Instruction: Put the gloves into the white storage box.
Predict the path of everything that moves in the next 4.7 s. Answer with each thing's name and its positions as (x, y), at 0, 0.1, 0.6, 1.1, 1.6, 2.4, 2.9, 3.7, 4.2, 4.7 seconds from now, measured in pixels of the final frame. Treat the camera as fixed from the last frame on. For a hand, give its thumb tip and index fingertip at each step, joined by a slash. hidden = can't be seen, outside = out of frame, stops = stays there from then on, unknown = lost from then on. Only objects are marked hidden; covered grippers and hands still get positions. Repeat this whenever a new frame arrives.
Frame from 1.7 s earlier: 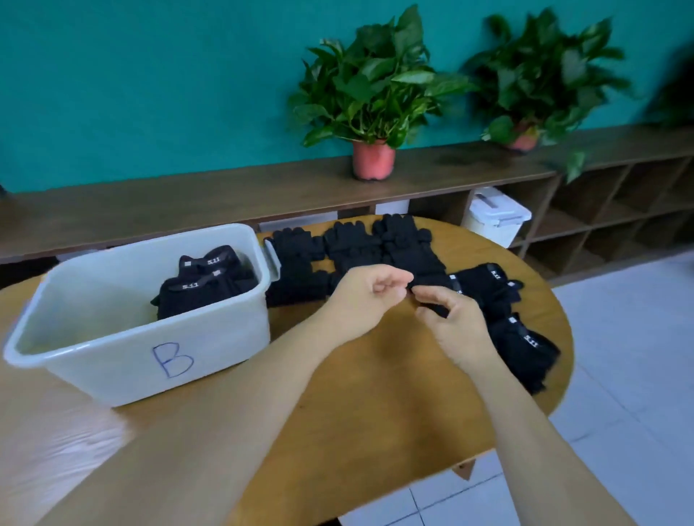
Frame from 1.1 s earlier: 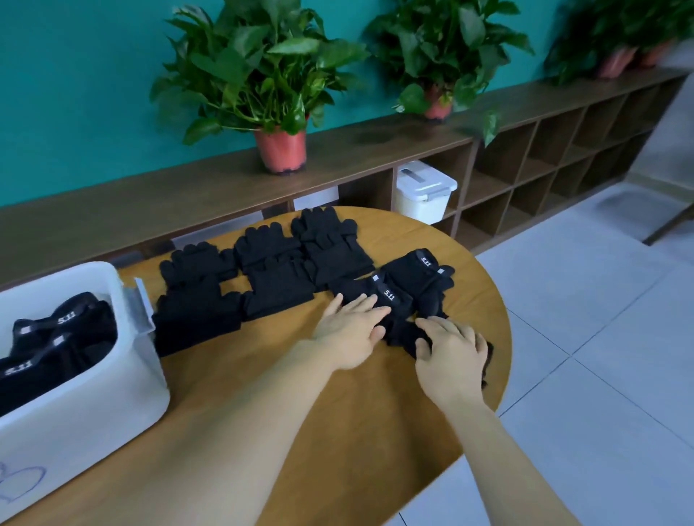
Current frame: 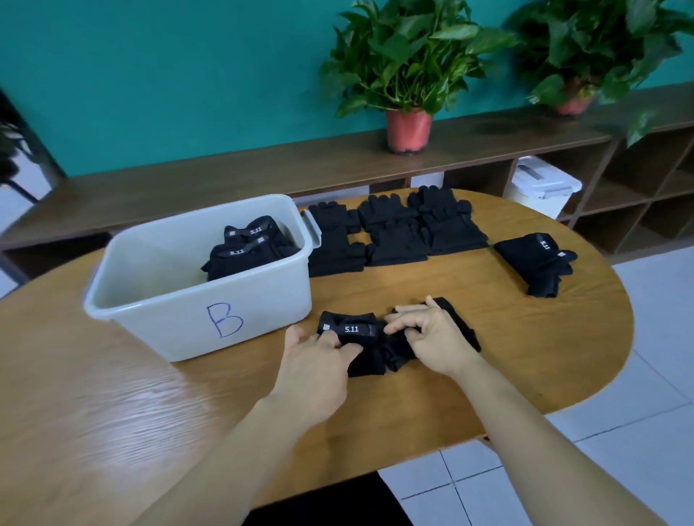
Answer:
black 5.11 fingerless gloves: (352, 342) (338, 350) (315, 356) (316, 359) (309, 365) (270, 221) (253, 223) (258, 240) (258, 236) (246, 231)
black 5.11 fingerless gloves: (434, 330) (429, 333) (410, 343) stops
left hand: (335, 352)/(361, 327) (319, 360)/(345, 334) (282, 364)/(299, 334) (279, 367)/(286, 321) (269, 379)/(285, 332) (222, 226)/(230, 166) (222, 230)/(223, 193) (228, 244)/(241, 216) (233, 225)/(243, 204) (307, 231)/(320, 211)
right hand: (412, 331)/(384, 333) (412, 329)/(382, 334) (326, 349)/(323, 308) (322, 362)/(335, 313) (321, 368)/(326, 315) (296, 214)/(302, 153) (266, 207)/(262, 167) (270, 226)/(263, 212) (270, 222)/(261, 205) (334, 243)/(327, 215)

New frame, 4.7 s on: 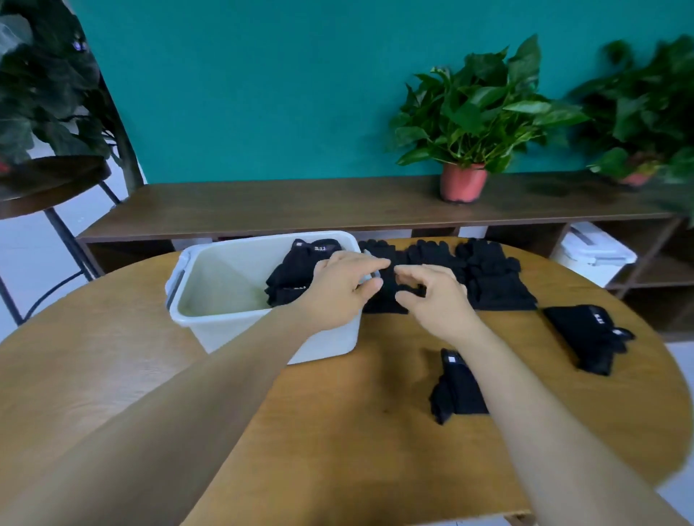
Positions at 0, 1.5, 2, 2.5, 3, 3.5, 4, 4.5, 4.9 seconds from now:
black 5.11 fingerless gloves: (459, 388) (388, 404) (394, 403) (393, 314) (324, 275) (325, 288) (325, 295) (315, 280) (315, 280)
left hand: (375, 276)/(388, 259) (367, 407)/(359, 363) (368, 406)/(373, 362) (361, 315)/(369, 265) (299, 279)/(306, 244) (304, 292)/(311, 253) (301, 311)/(311, 269) (311, 276)/(314, 243) (391, 281)/(388, 239)
right hand: (397, 290)/(393, 263) (403, 405)/(418, 377) (405, 411)/(408, 374) (408, 314)/(412, 271) (346, 271)/(333, 250) (348, 282)/(339, 253) (344, 290)/(334, 267) (349, 285)/(347, 254) (411, 291)/(421, 251)

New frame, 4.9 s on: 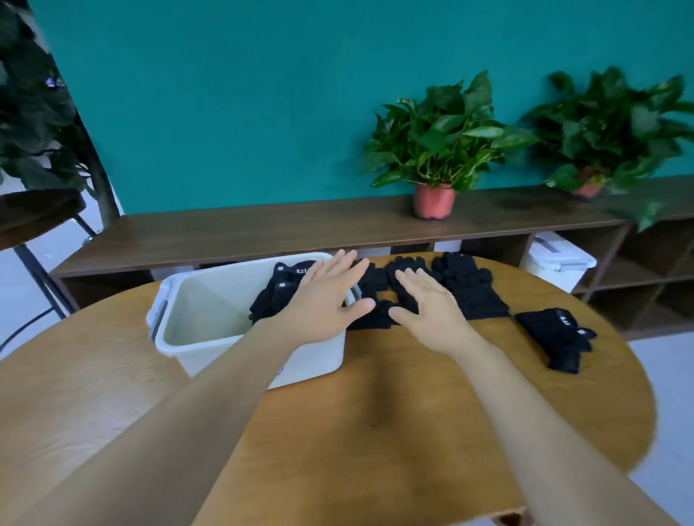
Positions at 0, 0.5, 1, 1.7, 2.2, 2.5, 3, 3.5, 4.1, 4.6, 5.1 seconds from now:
black 5.11 fingerless gloves: (556, 335) (556, 335) (545, 334) (526, 357) (444, 383) (394, 397) (361, 413) (363, 413) (383, 388) (307, 247) (291, 266)
left hand: (371, 296)/(365, 257) (495, 323)/(495, 287) (535, 331)/(546, 310) (506, 360)/(523, 339) (418, 399)/(436, 371) (369, 422)/(382, 390) (320, 425)/(329, 414) (334, 417)/(331, 384) (351, 392)/(359, 362) (277, 248)/(275, 222) (272, 266)/(262, 252)
right hand: (390, 305)/(397, 266) (503, 328)/(511, 294) (553, 342)/(555, 326) (540, 376)/(528, 353) (465, 409)/(444, 386) (416, 423)/(391, 403) (387, 428)/(365, 399) (389, 417)/(384, 388) (411, 395)/(403, 359) (335, 249)/(330, 221) (315, 259)/(313, 239)

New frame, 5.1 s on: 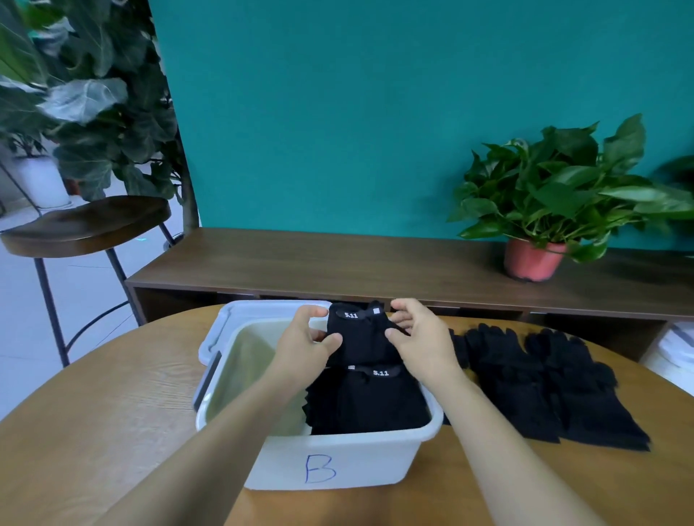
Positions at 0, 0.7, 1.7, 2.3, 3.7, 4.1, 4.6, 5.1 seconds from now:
black 5.11 fingerless gloves: (360, 334) (363, 340) (367, 341) (368, 344) (308, 338) stops
black full-finger knit gloves: (450, 406) (450, 406) (450, 406) (450, 406) (450, 406) (450, 406) (431, 394) (423, 455)
left hand: (338, 332)/(329, 313) (332, 334)/(337, 307) (359, 359)/(356, 324) (354, 345)/(352, 320) (434, 442)/(415, 362) (470, 418)/(465, 377) (447, 395)/(438, 365) (446, 472)/(437, 428)
right hand: (390, 329)/(390, 303) (400, 341)/(380, 307) (377, 344)/(374, 327) (388, 350)/(382, 335) (479, 397)/(469, 375) (512, 410)/(502, 388) (472, 395)/(456, 383) (479, 472)/(453, 450)

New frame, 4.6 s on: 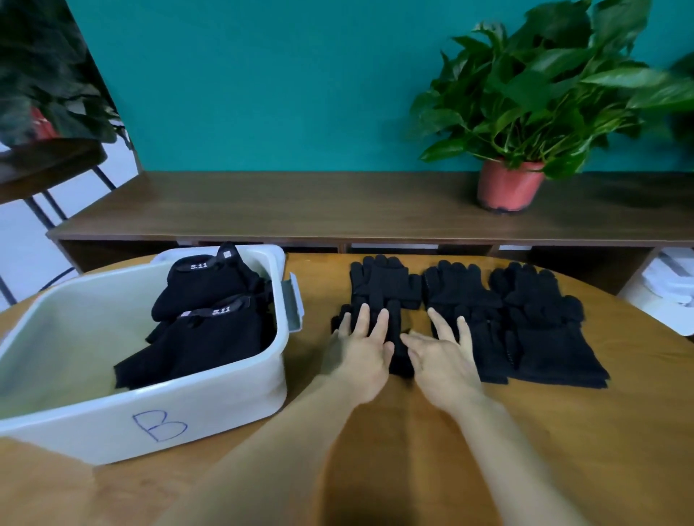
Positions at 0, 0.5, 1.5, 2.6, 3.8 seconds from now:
black full-finger knit gloves: (374, 338) (354, 406) (250, 502) (201, 485) (201, 485)
black full-finger knit gloves: (384, 282) (384, 282) (384, 282) (384, 282) (362, 377)
left hand: (387, 338)/(383, 307) (367, 422)/(365, 375) outside/(233, 480) (392, 318)/(384, 287) (369, 423)/(363, 374)
right hand: (414, 337)/(401, 325) (405, 421)/(382, 398) outside/(257, 500) (415, 308)/(413, 284) (423, 415)/(388, 379)

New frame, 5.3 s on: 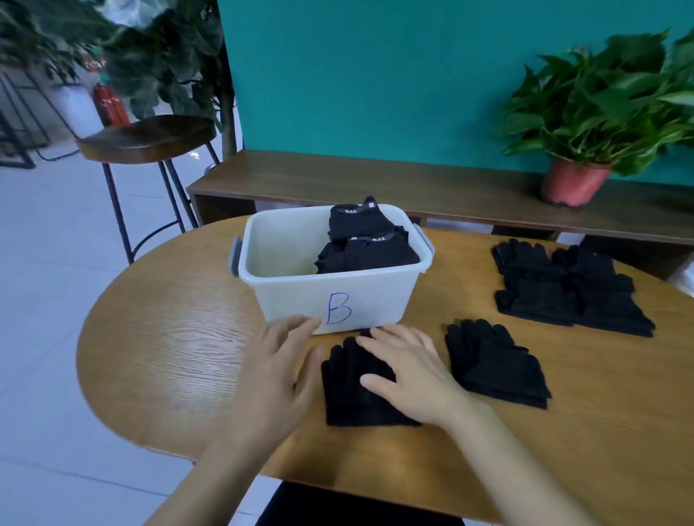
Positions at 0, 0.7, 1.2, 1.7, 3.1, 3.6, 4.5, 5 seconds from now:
black full-finger knit gloves: (361, 385) (371, 386) (390, 405) (390, 409) (436, 264) (432, 210) (382, 166) (343, 216)
left hand: (317, 343)/(318, 316) (346, 379)/(351, 355) (358, 370)/(342, 361) (358, 376)/(350, 377) (316, 232)/(278, 204) (315, 256)/(265, 245) (303, 262)/(263, 216) (302, 266)/(272, 214)
right hand: (361, 369)/(355, 330) (362, 374)/(373, 342) (360, 389)/(343, 337) (359, 395)/(349, 358) (422, 247)/(409, 221) (420, 183)/(412, 161) (354, 147)/(346, 129) (318, 201)/(300, 184)

